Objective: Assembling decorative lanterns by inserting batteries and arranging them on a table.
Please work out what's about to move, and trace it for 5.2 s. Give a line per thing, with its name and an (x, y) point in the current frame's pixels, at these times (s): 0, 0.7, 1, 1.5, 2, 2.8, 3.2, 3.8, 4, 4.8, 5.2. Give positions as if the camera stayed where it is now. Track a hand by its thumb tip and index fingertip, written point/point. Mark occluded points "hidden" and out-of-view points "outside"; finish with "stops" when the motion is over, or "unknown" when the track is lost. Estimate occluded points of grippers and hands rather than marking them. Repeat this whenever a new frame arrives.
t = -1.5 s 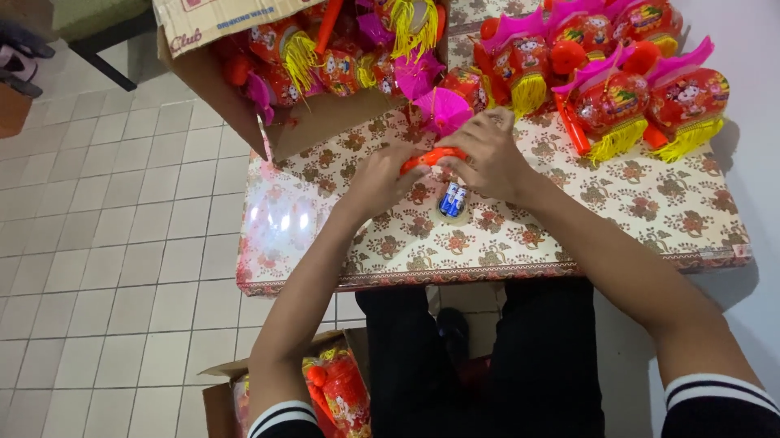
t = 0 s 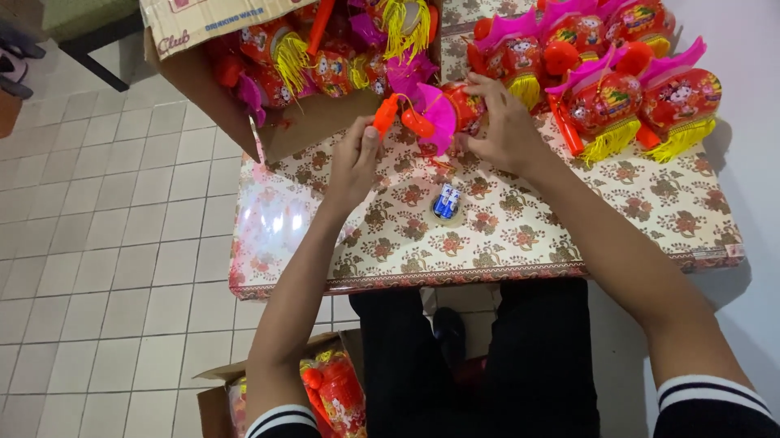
red lantern with pink top, yellow tassel and orange handle: (457, 112) (459, 115) (455, 117) (486, 91) (549, 119) (536, 121) stops
red lantern with pink top, yellow tassel and orange handle: (400, 18) (400, 18) (400, 18) (400, 18) (400, 18) (400, 18) (400, 18) (386, 11) (382, 13) (388, 34) (441, 39)
left hand: (375, 129)/(389, 125) (369, 124)/(376, 102) (403, 131)/(392, 101) (447, 108)/(439, 90) (501, 129)/(496, 128) (417, 94)/(409, 104) (340, 94)/(346, 57) (412, 110)/(396, 62) (407, 109)/(405, 75) (402, 119)/(399, 81) (395, 113)/(377, 109)
right hand: (457, 143)/(467, 93) (485, 90)/(480, 99) (484, 96)/(476, 102) (486, 102)/(508, 61) (536, 129)/(571, 101) (511, 133)/(534, 113) (425, 154)/(437, 134) (378, 52)/outside (397, 27)/outside (402, 40)/(412, 14) (491, 36)/(469, 23)

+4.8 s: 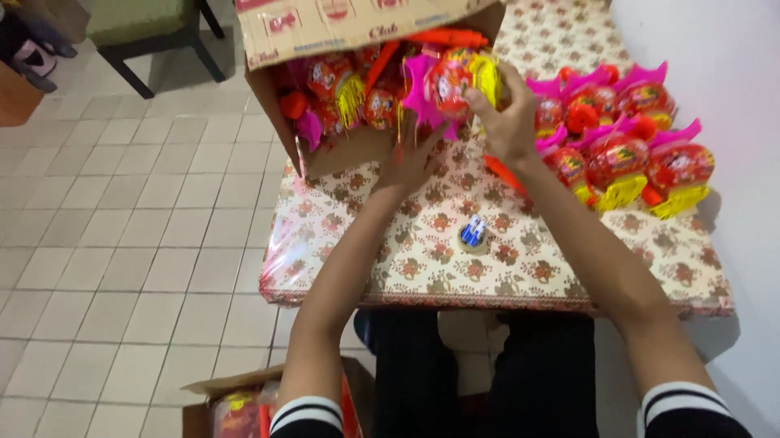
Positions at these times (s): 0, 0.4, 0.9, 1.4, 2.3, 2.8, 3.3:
red lantern with pink top, yellow tassel and orange handle: (457, 83) (504, 92) (512, 115) (467, 158) (482, 150) stops
left hand: (441, 154)/(445, 121) (439, 148)/(421, 143) (417, 153)/(405, 153) (387, 185)/(387, 174) (400, 183)/(398, 184) (422, 212)/(423, 197) (439, 203)/(435, 214)
right hand: (468, 89)/(477, 70) (548, 95)/(525, 83) (545, 96)/(517, 105) (490, 142)/(493, 136) (464, 172)/(469, 158) (449, 193)/(449, 178) (453, 201)/(452, 188)

